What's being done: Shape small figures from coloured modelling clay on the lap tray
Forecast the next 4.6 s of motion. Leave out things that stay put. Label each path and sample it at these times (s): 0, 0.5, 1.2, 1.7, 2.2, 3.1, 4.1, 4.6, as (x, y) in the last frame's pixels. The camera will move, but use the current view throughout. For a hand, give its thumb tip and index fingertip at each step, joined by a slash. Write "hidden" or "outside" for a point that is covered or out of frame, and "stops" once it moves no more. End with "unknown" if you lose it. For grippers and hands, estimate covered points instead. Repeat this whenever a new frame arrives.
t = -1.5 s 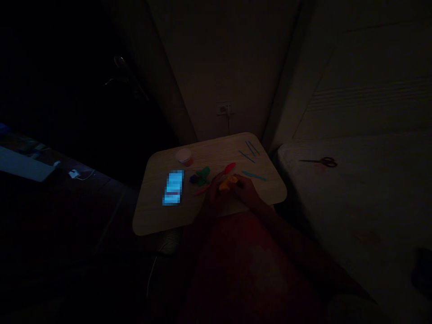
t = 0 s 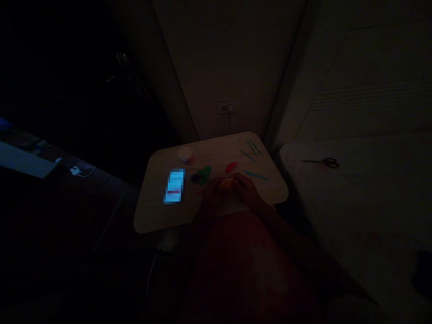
left hand: (225, 183)/(226, 183) (226, 186)/(227, 190) (233, 191)/(230, 178) (223, 186)/(224, 184) (224, 186)/(229, 182) (229, 192)/(230, 184) (232, 190)/(231, 191) (224, 183)/(224, 187)
right hand: (231, 180)/(229, 184) (227, 184)/(230, 191) (232, 180)/(229, 187) (223, 194)/(224, 192) (229, 184)/(228, 194) (225, 192)/(222, 186) (230, 183)/(232, 196) (225, 189)/(226, 190)

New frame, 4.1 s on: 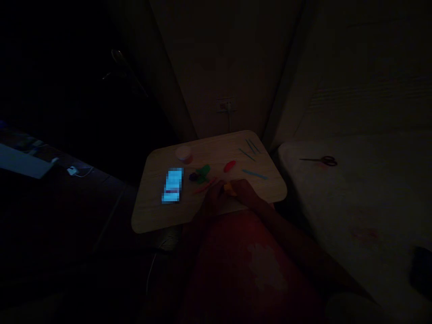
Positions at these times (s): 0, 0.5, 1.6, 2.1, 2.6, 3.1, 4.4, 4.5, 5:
left hand: (231, 189)/(230, 190) (223, 181)/(223, 185) (227, 186)/(227, 193) (223, 184)/(224, 191) (228, 186)/(229, 192) (227, 192)/(229, 192) (230, 188)/(227, 183) stops
right hand: (228, 182)/(230, 195) (223, 188)/(224, 189) (225, 187)/(229, 194) (228, 183)/(229, 191) (227, 186)/(230, 195) (225, 185)/(228, 193) (225, 184)/(226, 184) (225, 184)/(226, 185) (223, 186)/(226, 193)

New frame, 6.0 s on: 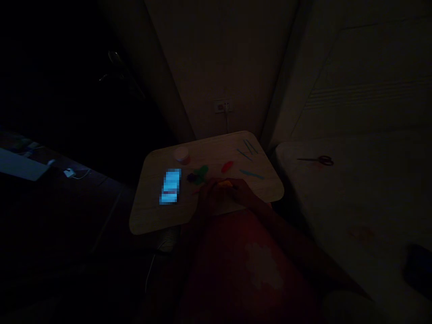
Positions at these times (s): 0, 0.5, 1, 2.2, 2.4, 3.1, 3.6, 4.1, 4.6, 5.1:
left hand: (221, 185)/(224, 183) (224, 186)/(222, 189) (224, 187)/(221, 186) (226, 187)/(222, 192) (229, 188)/(225, 190) (219, 183)/(221, 183) (224, 186)/(222, 188) (226, 190)/(227, 195) (231, 192)/(227, 188) (225, 188)/(227, 192)
right hand: (223, 187)/(219, 188) (223, 186)/(223, 194) (224, 186)/(225, 190) (228, 180)/(226, 190) (226, 184)/(224, 192) (224, 185)/(221, 188) (224, 186)/(220, 188) (220, 191)/(222, 198) (226, 181)/(226, 190) (224, 185)/(222, 194)

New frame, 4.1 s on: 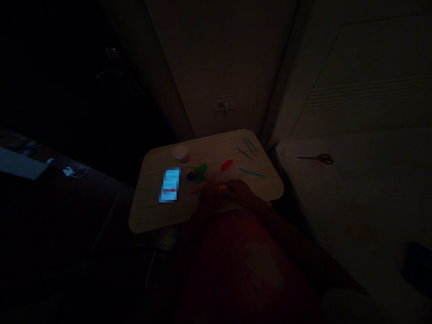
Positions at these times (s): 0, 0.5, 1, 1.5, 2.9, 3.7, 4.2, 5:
left hand: (226, 189)/(227, 193) (231, 191)/(226, 187) (224, 187)/(227, 190) (225, 190)/(223, 192) (227, 188)/(226, 195) (220, 184)/(222, 183) (223, 185)/(227, 187) (224, 184)/(224, 191)
right hand: (219, 190)/(222, 196) (225, 179)/(225, 189) (223, 184)/(222, 192) (225, 179)/(226, 189) (219, 203)/(221, 196) (219, 200)/(220, 191) (220, 193)/(223, 190) (227, 179)/(227, 189)

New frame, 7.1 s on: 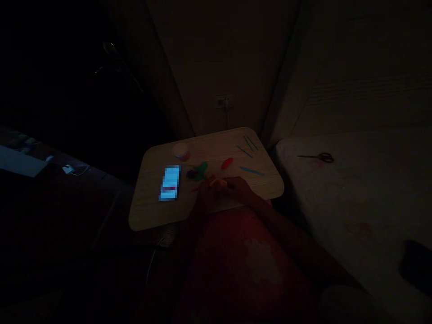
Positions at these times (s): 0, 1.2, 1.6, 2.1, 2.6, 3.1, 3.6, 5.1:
left hand: (218, 180)/(219, 182) (224, 183)/(225, 185) (226, 186)/(225, 184) (222, 182)/(224, 187) (216, 180)/(219, 180) (221, 180)/(224, 185) (219, 180)/(222, 188) (224, 183)/(222, 180)
right hand: (217, 188)/(222, 191) (224, 182)/(227, 189) (224, 179)/(225, 186) (222, 184)/(223, 189) (226, 177)/(228, 183) (226, 179)/(229, 184) (225, 182)/(229, 179) (224, 182)/(226, 179)

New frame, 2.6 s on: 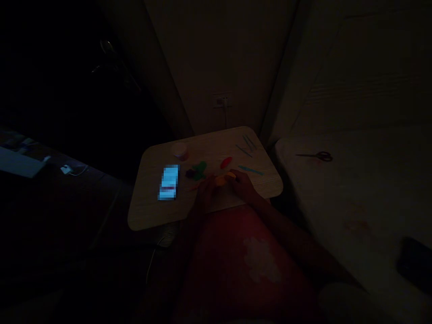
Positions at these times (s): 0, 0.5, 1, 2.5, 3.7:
left hand: (215, 179)/(218, 180) (220, 180)/(223, 184) (219, 179)/(221, 188) (223, 182)/(221, 179) (224, 181)/(224, 190)

